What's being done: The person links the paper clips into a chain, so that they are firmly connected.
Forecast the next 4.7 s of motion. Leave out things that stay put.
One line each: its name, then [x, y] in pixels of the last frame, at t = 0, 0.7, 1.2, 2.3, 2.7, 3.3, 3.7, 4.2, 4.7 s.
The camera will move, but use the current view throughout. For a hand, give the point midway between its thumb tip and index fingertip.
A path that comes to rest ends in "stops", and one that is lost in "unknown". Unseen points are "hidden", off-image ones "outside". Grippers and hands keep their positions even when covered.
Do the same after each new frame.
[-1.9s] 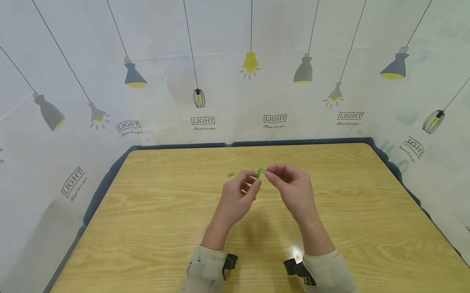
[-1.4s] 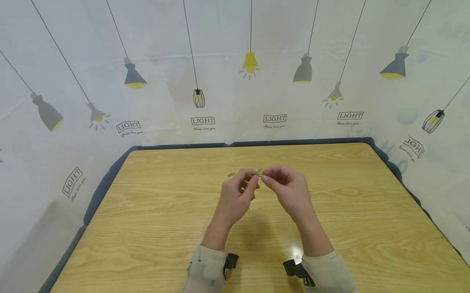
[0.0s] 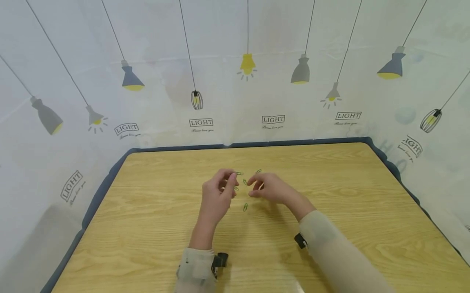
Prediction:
green paper clip chain: [238, 174] [236, 174] [234, 174] [235, 174] [233, 175] [236, 179] [242, 177] [248, 177] [250, 177]
green paper clip: [245, 208] [245, 208] [246, 208] [244, 204] [244, 204] [259, 188] [262, 179] [263, 176] [255, 177]
left hand: [238, 174] [236, 174] [233, 175] [234, 173] [232, 175] [237, 178] [242, 176] [247, 176] [251, 177]
right hand: [249, 187] [246, 202] [248, 203] [248, 202] [248, 202] [260, 189] [264, 180] [265, 174] [258, 174]

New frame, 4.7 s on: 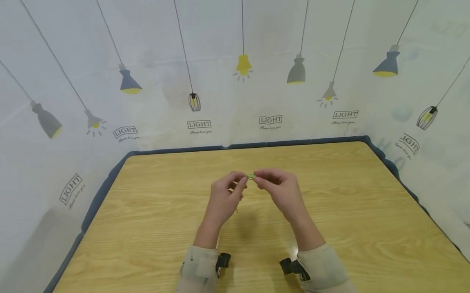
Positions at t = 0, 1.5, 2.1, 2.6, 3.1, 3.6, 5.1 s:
right hand: [255, 174] [256, 175] [254, 172] [255, 165] [258, 162] [255, 170] [257, 173]

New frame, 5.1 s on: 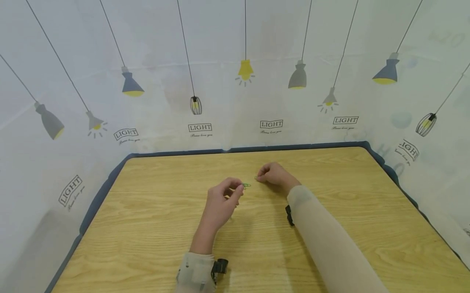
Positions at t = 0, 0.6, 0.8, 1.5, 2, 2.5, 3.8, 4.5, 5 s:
green paper clip chain: [245, 186] [244, 186] [244, 185] [244, 187] [248, 189] [249, 190] [247, 189] [242, 212] [234, 215]
green paper clip: [257, 178] [258, 178] [258, 179] [257, 185] [254, 184] [253, 187] [254, 186] [251, 184] [242, 183]

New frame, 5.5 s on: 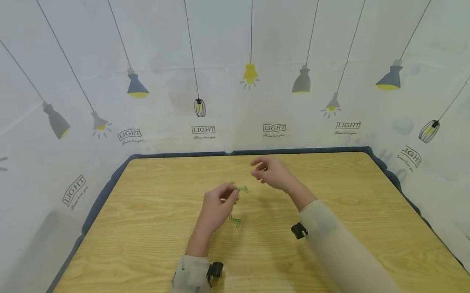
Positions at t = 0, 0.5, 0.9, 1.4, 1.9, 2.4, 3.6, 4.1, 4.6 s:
green paper clip: [242, 188] [242, 193] [242, 194] [242, 194] [243, 195] [244, 195] [247, 194] [250, 193] [251, 193]
green paper clip: [246, 190] [246, 190] [246, 190] [247, 190] [248, 190] [248, 190] [254, 186] [257, 191] [256, 191]
left hand: [240, 189] [240, 192] [240, 193] [240, 193] [240, 194] [241, 194] [246, 194] [250, 194] [252, 194]
right hand: [251, 168] [247, 177] [246, 183] [246, 186] [247, 187] [247, 187] [255, 181] [259, 186] [257, 187]

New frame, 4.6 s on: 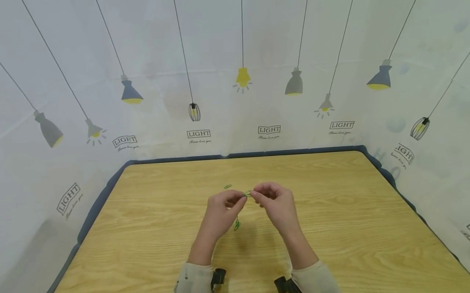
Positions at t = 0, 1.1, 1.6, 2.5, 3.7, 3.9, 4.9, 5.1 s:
green paper clip: [250, 193] [253, 192] [249, 189] [245, 192] [241, 193] stops
left hand: [247, 196] [245, 194] [246, 193] [244, 193] [241, 194] stops
right hand: [252, 189] [257, 187] [254, 187] [254, 185] [247, 173] [245, 176] [235, 194] [236, 194]

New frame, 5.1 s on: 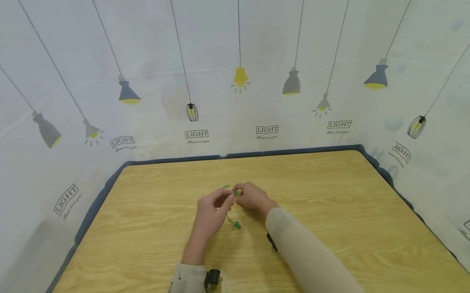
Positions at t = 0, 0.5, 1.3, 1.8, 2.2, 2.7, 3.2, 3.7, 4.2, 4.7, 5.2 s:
green paper clip: hidden hidden hidden [237, 203] [241, 205] [253, 192] [248, 194] [249, 196] [252, 195] stops
left hand: [236, 191] [237, 192] [238, 193] [237, 194] [236, 194] [238, 194] [243, 194] [244, 194] [242, 193] [246, 196] [249, 193]
right hand: [234, 194] [235, 195] [237, 195] [240, 201] [245, 204] [256, 191] [251, 192] [252, 192] [255, 193] stops

